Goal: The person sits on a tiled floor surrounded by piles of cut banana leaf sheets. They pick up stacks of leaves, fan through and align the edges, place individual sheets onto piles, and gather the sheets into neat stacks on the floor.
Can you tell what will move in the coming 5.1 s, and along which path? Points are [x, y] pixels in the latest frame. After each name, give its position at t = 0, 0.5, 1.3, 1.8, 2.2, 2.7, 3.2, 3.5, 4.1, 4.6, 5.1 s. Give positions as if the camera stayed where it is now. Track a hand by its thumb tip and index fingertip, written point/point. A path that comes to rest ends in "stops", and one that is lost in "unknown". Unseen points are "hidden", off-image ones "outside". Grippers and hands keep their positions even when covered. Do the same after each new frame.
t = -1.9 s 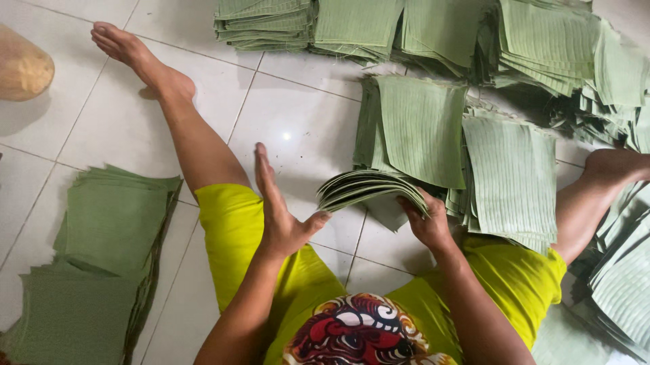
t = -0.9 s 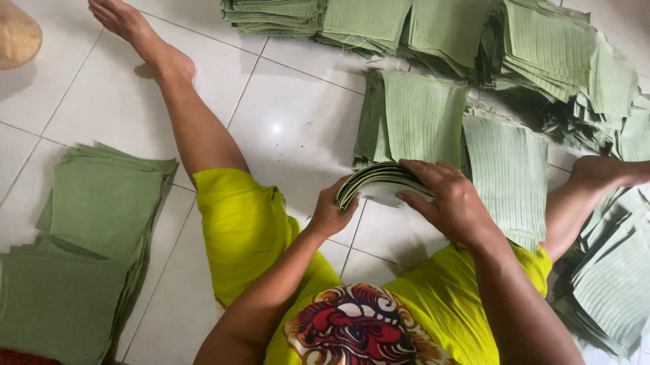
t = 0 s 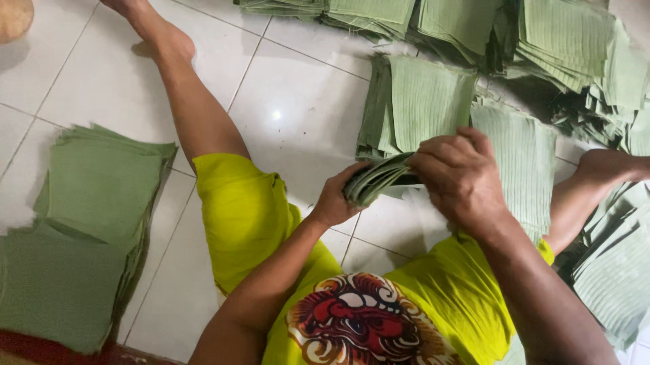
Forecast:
small bundle of banana leaf sheets: [378, 180] [364, 177] [374, 177] [407, 188] [378, 193] [387, 188] [373, 193] [373, 186] [390, 191] [380, 194] [370, 197]
thin batch of banana leaf sheets: hidden [468, 188] [529, 167] [517, 174] [517, 174] [517, 174] [517, 174] [517, 174] [517, 174] [517, 174] hidden
few banana leaf sheets: hidden hidden hidden hidden hidden hidden hidden [423, 191] [554, 170] [407, 171] [532, 132]
left hand: [373, 199]/[368, 162] [368, 186]/[364, 159] [345, 176]/[347, 167] [369, 188]/[372, 178] [359, 192]/[366, 174] [358, 188]/[362, 177] [371, 197]/[372, 169] [373, 205]/[370, 161] [382, 185]/[385, 153] [338, 161]/[353, 156] [316, 161]/[321, 154]
right hand: [422, 167]/[421, 157] [514, 142]/[517, 141] [545, 225]/[542, 222] [419, 238]/[458, 218] [393, 205]/[397, 190] [412, 193]/[419, 165] [403, 183]/[398, 176] [458, 184]/[451, 174] [621, 186]/[616, 182] [479, 182]/[475, 184] [522, 193]/[535, 186]

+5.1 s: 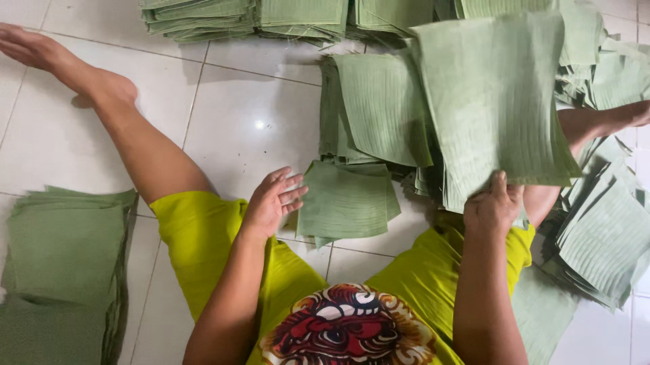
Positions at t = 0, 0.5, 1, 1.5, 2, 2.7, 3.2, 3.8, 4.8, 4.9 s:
small bundle of banana leaf sheets: [345, 201] [345, 201] [341, 205] [362, 207] [346, 214] [337, 233] [78, 195] [75, 235] [68, 242] [68, 242]
few banana leaf sheets: [493, 106] [481, 156] stops
left hand: [282, 178]/[289, 168] [310, 186]/[298, 168] [309, 201]/[294, 174] [334, 192]/[337, 185] [317, 200]/[324, 193] [309, 244]/[313, 236] [73, 236]/[48, 228] [67, 269]/[26, 274] [291, 221]/[276, 210] [311, 249]/[297, 238]
right hand: [493, 171]/[504, 161] [464, 233]/[463, 222] [369, 210]/[386, 198] [444, 172]/[399, 166] [385, 203]/[378, 186] [366, 243]/[361, 230] [373, 223]/[366, 217] [365, 230]/[359, 226] [384, 234]/[380, 219] [375, 234]/[370, 220]

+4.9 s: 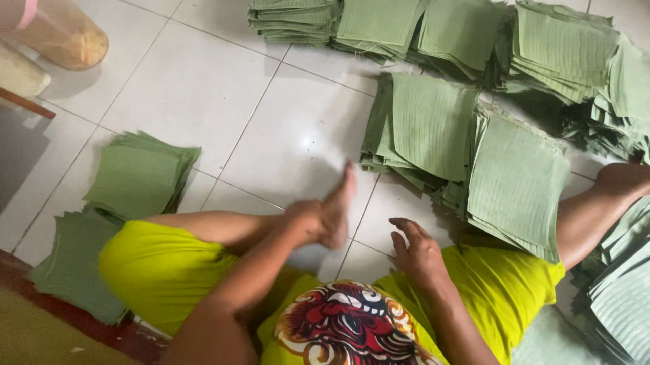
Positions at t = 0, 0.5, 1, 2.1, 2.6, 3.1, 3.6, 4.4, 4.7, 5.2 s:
bundle of dark banana leaf sheets: [295, 8] [295, 8] [295, 8] outside outside [457, 5] [459, 12] stops
left hand: [332, 239]/[322, 228] [384, 250]/[371, 241] [308, 99]/[312, 101] [295, 103]/[297, 104] [295, 104]/[296, 106] [300, 102]/[302, 104] [301, 96]/[305, 98] [300, 96]/[304, 98] [301, 97]/[306, 102] [301, 100]/[304, 105]
right hand: [395, 235]/[394, 222] [380, 170]/[376, 158] [292, 57]/outside outside [485, 44]/[477, 10] [422, 53]/[427, 26] [301, 62]/[294, 12] [322, 31]/outside outside outside

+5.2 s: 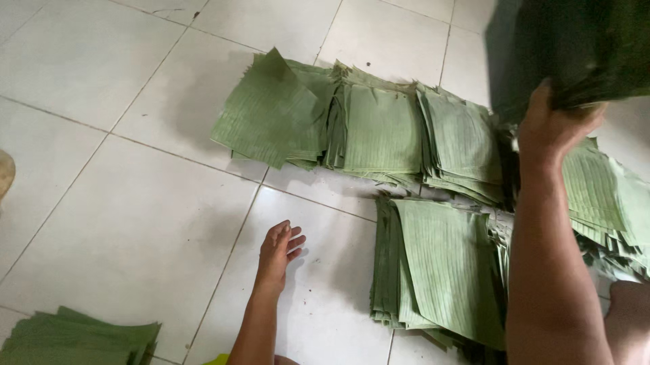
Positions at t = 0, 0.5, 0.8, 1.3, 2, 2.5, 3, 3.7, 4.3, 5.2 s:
bundle of banana leaf sheets: [564, 51] [478, 139] [464, 146] stops
bundle of ragged banana leaf sheets: [289, 106] [289, 106] [289, 106] [289, 106] [291, 103] [290, 99] [315, 80] [481, 43] [399, 129] [399, 129]
stack of banana leaf sheets: hidden hidden hidden hidden hidden hidden [253, 113] [253, 113] [253, 113] [276, 102]
left hand: [287, 226]/[289, 223] [289, 228]/[290, 224] [294, 226]/[295, 222] [297, 226]/[299, 221] [311, 228]/[307, 222] [311, 228]/[307, 222] [310, 228]/[307, 223] [305, 229]/[303, 225] [310, 230]/[305, 224] [315, 230]/[311, 225]
right hand: [546, 86]/[588, 72] [464, 190]/[464, 157] [442, 175]/[450, 137] [271, 169]/[262, 139] [287, 153]/[282, 120] [287, 153]/[281, 114] [316, 100]/[324, 94] [454, 87]/[465, 77] [378, 187]/[386, 138] [300, 153]/[294, 120]

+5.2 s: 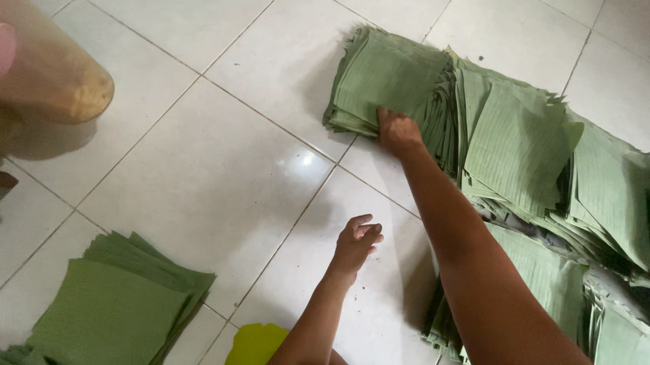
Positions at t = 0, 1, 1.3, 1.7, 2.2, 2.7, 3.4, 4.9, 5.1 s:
stack of banana leaf sheets: [388, 81] [376, 268] [382, 283] [374, 285] [383, 280] [384, 277] [383, 276] [369, 266] [376, 267]
single banana leaf sheet: hidden [352, 144] [352, 144] [347, 147] [384, 109] [389, 89] hidden hidden hidden
short stack of banana leaf sheets: hidden [378, 78] [378, 78] [378, 78] [378, 78] [384, 86] [394, 79] [371, 270] [378, 271]
left hand: [378, 226]/[371, 218] [338, 212]/[334, 208] [345, 238]/[331, 215] [349, 238]/[328, 213] [349, 239]/[332, 212] [351, 241]/[335, 212] [355, 243]/[336, 213] [340, 237]/[323, 233] [354, 254]/[336, 238]
right hand: [378, 140]/[381, 103] [403, 332]/[382, 303] [394, 289]/[389, 263] [360, 160]/[389, 148] [389, 101]/[411, 72] [358, 142]/[357, 111] [374, 116]/[373, 88] [434, 363]/[442, 340] [409, 338]/[418, 318]

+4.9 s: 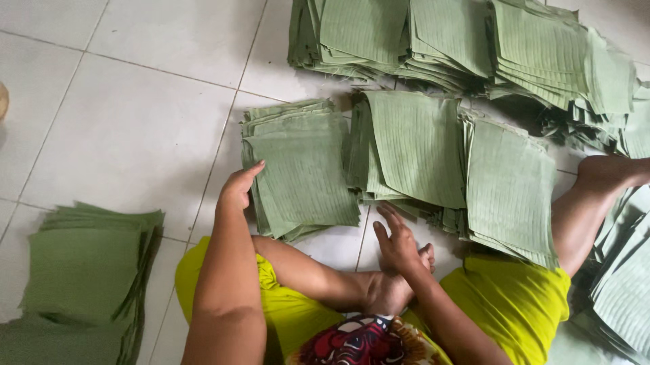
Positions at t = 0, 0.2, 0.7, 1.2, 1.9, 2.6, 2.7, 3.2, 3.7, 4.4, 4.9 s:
stack of banana leaf sheets: [301, 170] [303, 166] [242, 163] [247, 165] stops
short stack of banana leaf sheets: [303, 172] [305, 169] [244, 165] stops
thick stack of banana leaf sheets: [506, 193] [506, 193] [506, 193] [506, 193] [506, 193] [493, 174] [492, 173] [533, 182] [554, 225] [423, 210] [377, 221]
left hand: [268, 156]/[261, 164] [283, 163]/[271, 161] [231, 163]/[214, 157] [345, 178]/[332, 139] [380, 201]/[388, 173] [419, 249]/[425, 218] [423, 250]/[427, 220] [470, 268]/[477, 216] [536, 277]/[541, 236] [373, 229]/[363, 188] [337, 234]/[340, 189]
right hand: [373, 222]/[377, 205] [351, 214]/[357, 199] [375, 262]/[371, 245] [466, 254]/[498, 212] [481, 242]/[488, 201] [489, 230]/[500, 208] [486, 229]/[502, 206] [542, 215]/[555, 200] [613, 270]/[602, 253] [426, 235]/[427, 224] [399, 251]/[407, 224]

